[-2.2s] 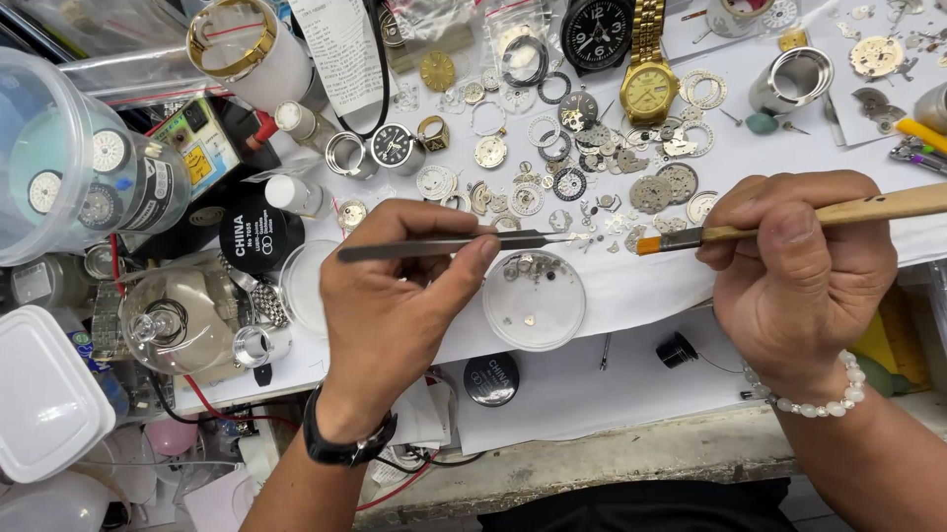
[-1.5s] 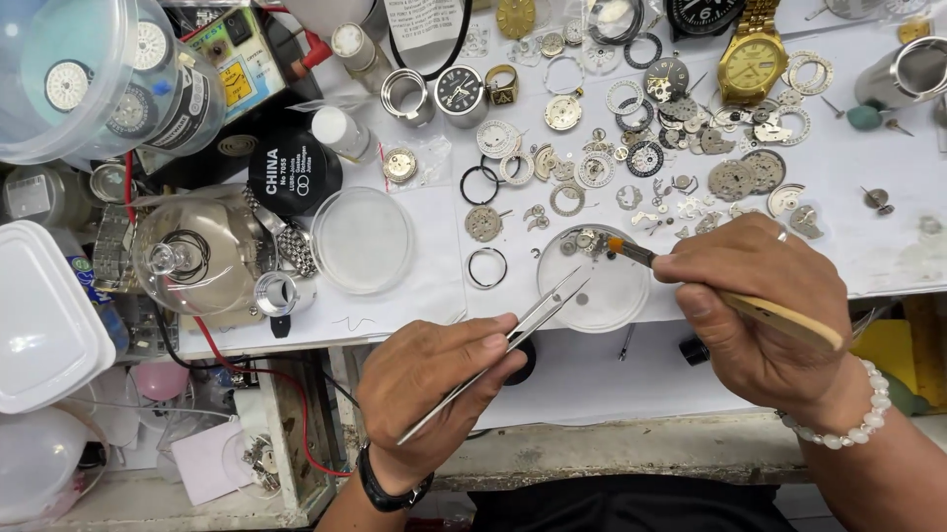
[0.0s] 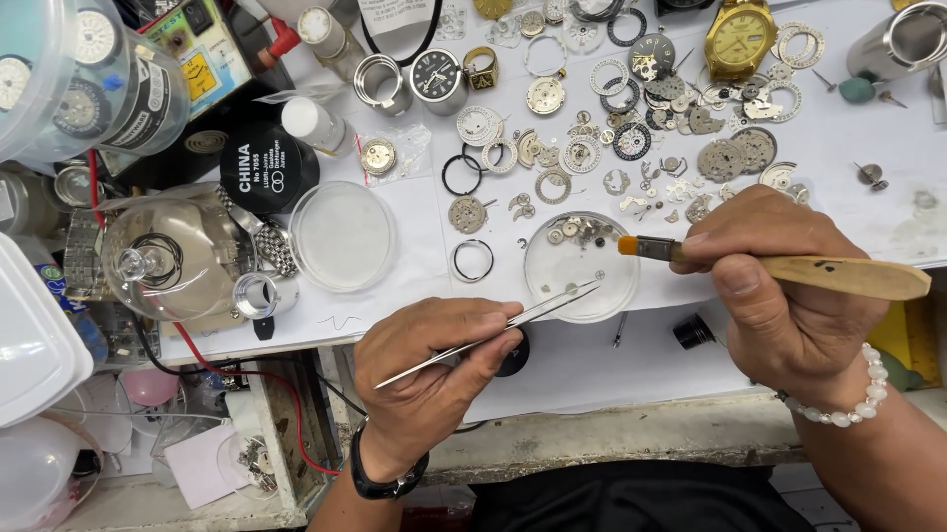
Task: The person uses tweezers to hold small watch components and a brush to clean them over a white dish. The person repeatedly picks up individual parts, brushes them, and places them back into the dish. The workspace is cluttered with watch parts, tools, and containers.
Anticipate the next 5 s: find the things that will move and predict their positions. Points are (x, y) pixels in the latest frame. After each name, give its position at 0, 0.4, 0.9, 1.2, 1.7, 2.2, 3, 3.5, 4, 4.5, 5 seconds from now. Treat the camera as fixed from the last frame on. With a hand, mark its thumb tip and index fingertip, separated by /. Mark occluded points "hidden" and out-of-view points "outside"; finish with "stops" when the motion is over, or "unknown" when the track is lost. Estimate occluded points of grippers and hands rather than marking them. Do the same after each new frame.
metal tweezers: (485, 335) (490, 331) (499, 346) (504, 350) (517, 344) (524, 345) (532, 340) (533, 341) (534, 338) (535, 337) (511, 360)
wooden-handled brush: (774, 266) (775, 268) (744, 268) (721, 258) (713, 269) (692, 276) (709, 266) (684, 274) (690, 264) (688, 270) (741, 251)
left hand: (518, 335)/(499, 322) (518, 329)/(503, 317) (529, 338)/(518, 330) (538, 330)/(526, 330) (549, 312)/(541, 322) (557, 309)/(554, 319) (565, 307)/(563, 312) (567, 306)/(565, 315) (569, 305)/(567, 310) (570, 307)/(569, 312) (548, 347)/(537, 329)
right hand: (730, 260)/(700, 242) (730, 262)/(701, 251) (694, 267)/(668, 256) (678, 255)/(661, 261) (669, 262)/(658, 264) (645, 274)/(638, 276) (663, 262)/(654, 265) (632, 278)/(625, 276) (649, 262)/(638, 264) (649, 271)/(643, 269) (697, 245)/(681, 245)

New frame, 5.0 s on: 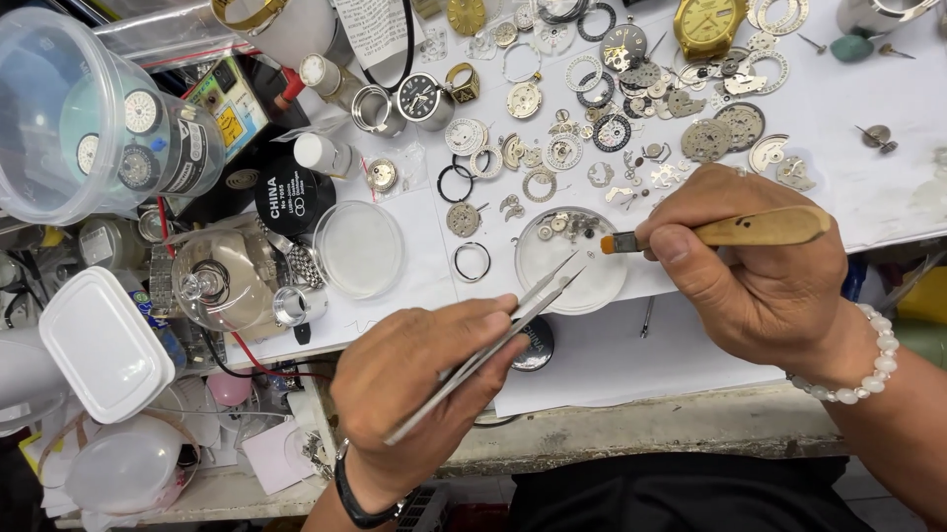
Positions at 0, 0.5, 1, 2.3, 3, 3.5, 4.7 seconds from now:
metal tweezers: (487, 350) (509, 343) (501, 348) (503, 330) (506, 330) (525, 239) (507, 208)
wooden-handled brush: (715, 232) (691, 245) (680, 243) (667, 247) (705, 250) (884, 184) (875, 192)
left hand: (526, 337)/(504, 321) (543, 329)/(521, 321) (534, 329)/(514, 321) (538, 307)/(526, 304) (538, 305)/(527, 309) (570, 224)/(556, 216) (541, 197)/(531, 185)
right hand: (668, 231)/(659, 231) (642, 242)/(635, 232) (634, 240)/(632, 240) (627, 252)/(618, 251) (654, 252)/(628, 263) (884, 166)/(814, 176) (842, 172)/(787, 183)

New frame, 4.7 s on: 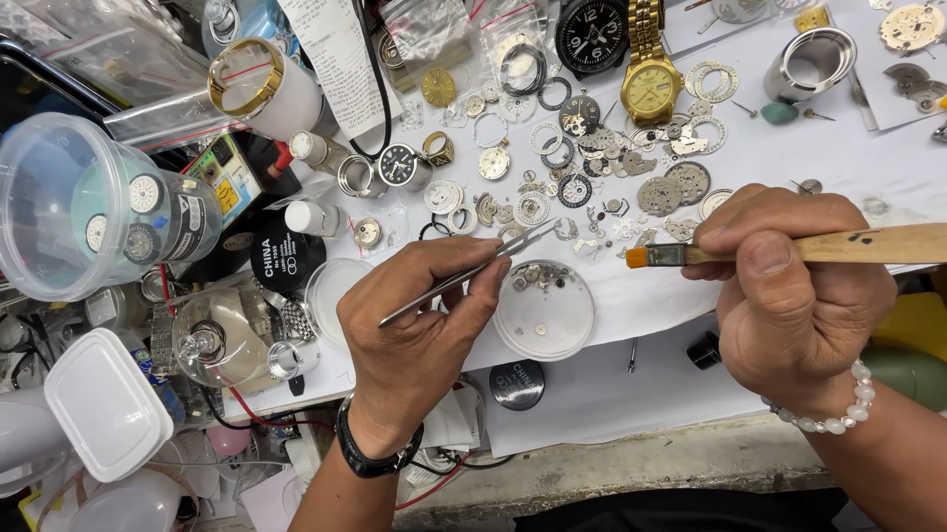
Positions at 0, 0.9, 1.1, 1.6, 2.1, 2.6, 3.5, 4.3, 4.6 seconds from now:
metal tweezers: (469, 273) (416, 302) (351, 343) (357, 353) (456, 415) (390, 416) (446, 400) (467, 381) (463, 382)
wooden-handled brush: (796, 250) (765, 246) (743, 239) (740, 233) (711, 272) (568, 344) (676, 287) (602, 300) (609, 288)
small silver watch plate: (565, 229) (530, 232) (476, 264) (468, 291) (476, 288) stops
left hand: (500, 261)/(489, 252) (456, 284)/(438, 279) (389, 321)/(373, 317) (392, 333)/(375, 330) (481, 401)/(460, 397) (423, 399)/(391, 394) (485, 386)/(455, 380) (497, 370)/(475, 368) (492, 371)/(471, 369)
right hand: (763, 234)/(724, 239) (776, 232)/(740, 234) (794, 226)/(749, 233) (808, 215)/(765, 225) (706, 266)/(685, 248) (522, 359)/(520, 333) (628, 282)/(623, 280) (562, 307)/(572, 298) (569, 304)/(581, 296)

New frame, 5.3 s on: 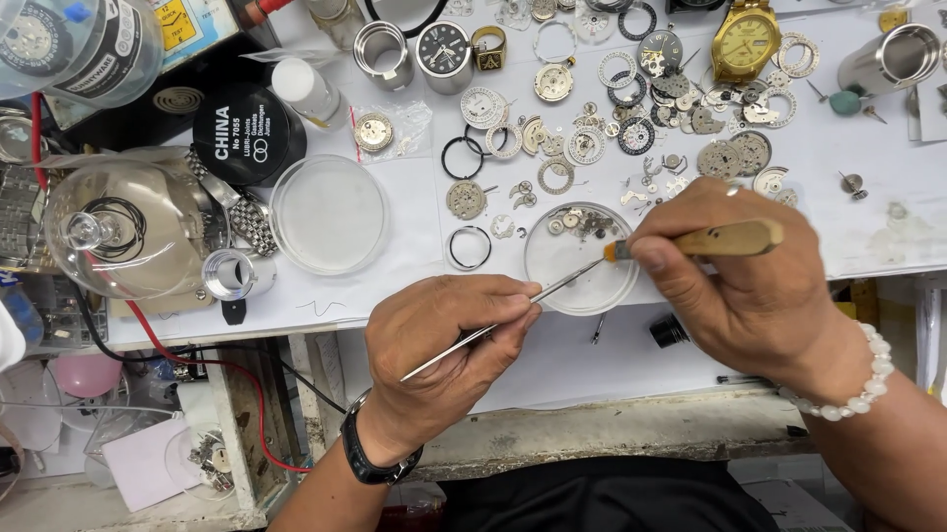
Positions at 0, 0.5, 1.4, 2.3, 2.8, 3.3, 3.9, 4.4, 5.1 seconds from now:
metal tweezers: (503, 319) (496, 323) (499, 322) (501, 322) (499, 317) (509, 316) (523, 342) (623, 342) (630, 341)
wooden-handled brush: (692, 244) (678, 251) (679, 243) (669, 261) (839, 222) (744, 250) (766, 231) (706, 233) (871, 189)
tiny dark watch gear: hidden hidden hidden hidden (624, 250) (624, 250) (623, 245) (639, 257) (666, 277)
left hand: (535, 307)/(520, 303) (532, 311)/(516, 306) (530, 309)/(518, 308) (530, 305)/(521, 308) (526, 310)/(511, 302) (536, 305)/(525, 302) (544, 333)/(541, 328) (622, 454)/(588, 405) (648, 425)/(595, 411)
right hand: (642, 254)/(637, 254) (624, 269)/(615, 264) (625, 259)/(610, 267) (624, 275)/(639, 293) (788, 215)/(755, 211) (683, 248)/(669, 245) (713, 242)/(688, 242) (665, 243)/(661, 240) (824, 183)/(777, 189)

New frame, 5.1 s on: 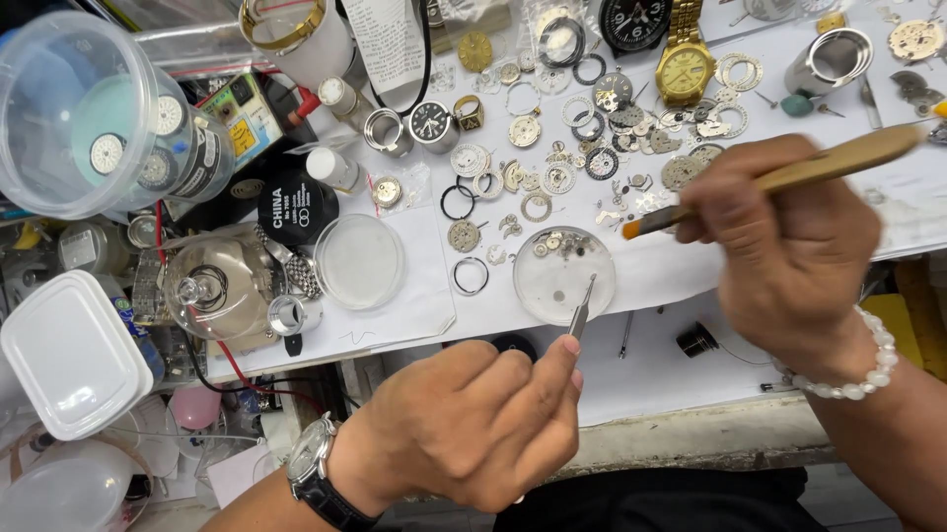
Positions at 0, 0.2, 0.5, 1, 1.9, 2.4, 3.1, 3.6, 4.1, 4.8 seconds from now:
metal tweezers: (574, 332) (540, 323) (499, 232) (479, 230) (426, 337) (434, 351) (456, 336) (485, 337) (503, 358) (530, 333)
wooden-handled brush: (772, 182) (830, 184) (833, 194) (811, 204) (611, 296) (621, 267) (654, 251) (641, 255) (611, 255) (630, 244)
tiny dark watch gear: (593, 276) (623, 246) (600, 193) hidden hidden hidden hidden hidden hidden hidden
small grey watch wheel: (558, 296) (558, 296) (558, 296) (558, 296) (558, 296) (558, 296) hidden hidden hidden (588, 273)
left hand: (589, 400)/(553, 394) (549, 322)/(564, 318) (527, 233)/(521, 218) (511, 227)/(497, 208) (458, 332)/(431, 317) (470, 344)/(442, 331) (491, 331)/(468, 316) (508, 338)/(499, 327) (506, 349)/(519, 345) (521, 358)/(519, 363)
right hand: (728, 183)/(701, 192) (826, 162)/(769, 182) (820, 180)/(764, 196) (819, 192)/(762, 201) (569, 305)/(559, 289) (577, 277)/(570, 266) (612, 262)/(600, 251) (600, 258)/(594, 250) (584, 262)/(592, 253) (586, 260)/(601, 247)

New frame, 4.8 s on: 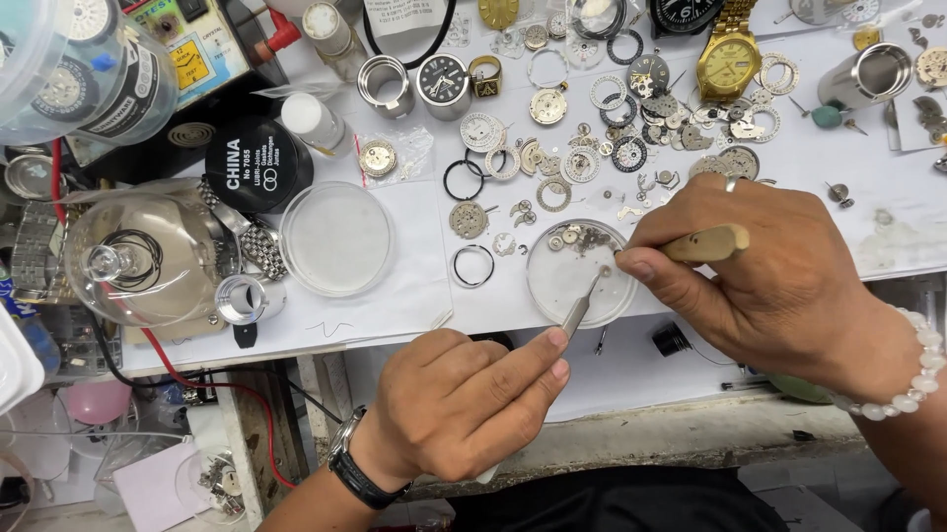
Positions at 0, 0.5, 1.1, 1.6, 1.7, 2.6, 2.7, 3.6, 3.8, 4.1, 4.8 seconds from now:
metal tweezers: (562, 340) (575, 336) (477, 275) (474, 269) (476, 269) (535, 141) (538, 143) (463, 332) (418, 363) (422, 364) (508, 365)
wooden-handled brush: (684, 248) (672, 256) (678, 289) (664, 295) (674, 303) (747, 361) (748, 361) (720, 289) (637, 298) (677, 255) (739, 255)
small grey watch wheel: (605, 272) (596, 275) (584, 279) (597, 247) (600, 241) (625, 179) (622, 183) hidden hidden hidden hidden
left hand: (553, 369)/(548, 375) (565, 388)/(559, 386) (515, 268)/(492, 264) (515, 265)/(492, 264) (515, 265)/(492, 264) (578, 143)/(546, 119) (578, 147)/(551, 121) (504, 334)/(483, 304) (468, 359)/(441, 336) (470, 358)/(441, 335) (514, 349)/(526, 348)
right hand: (630, 261)/(646, 248) (632, 269)/(623, 261) (625, 309)/(621, 299) (618, 295)/(614, 283) (625, 303)/(625, 296) (708, 366)/(685, 330) (709, 366)/(684, 330) (679, 293)/(662, 267) (602, 309)/(587, 286) (636, 260)/(630, 254) (695, 244)/(678, 232)

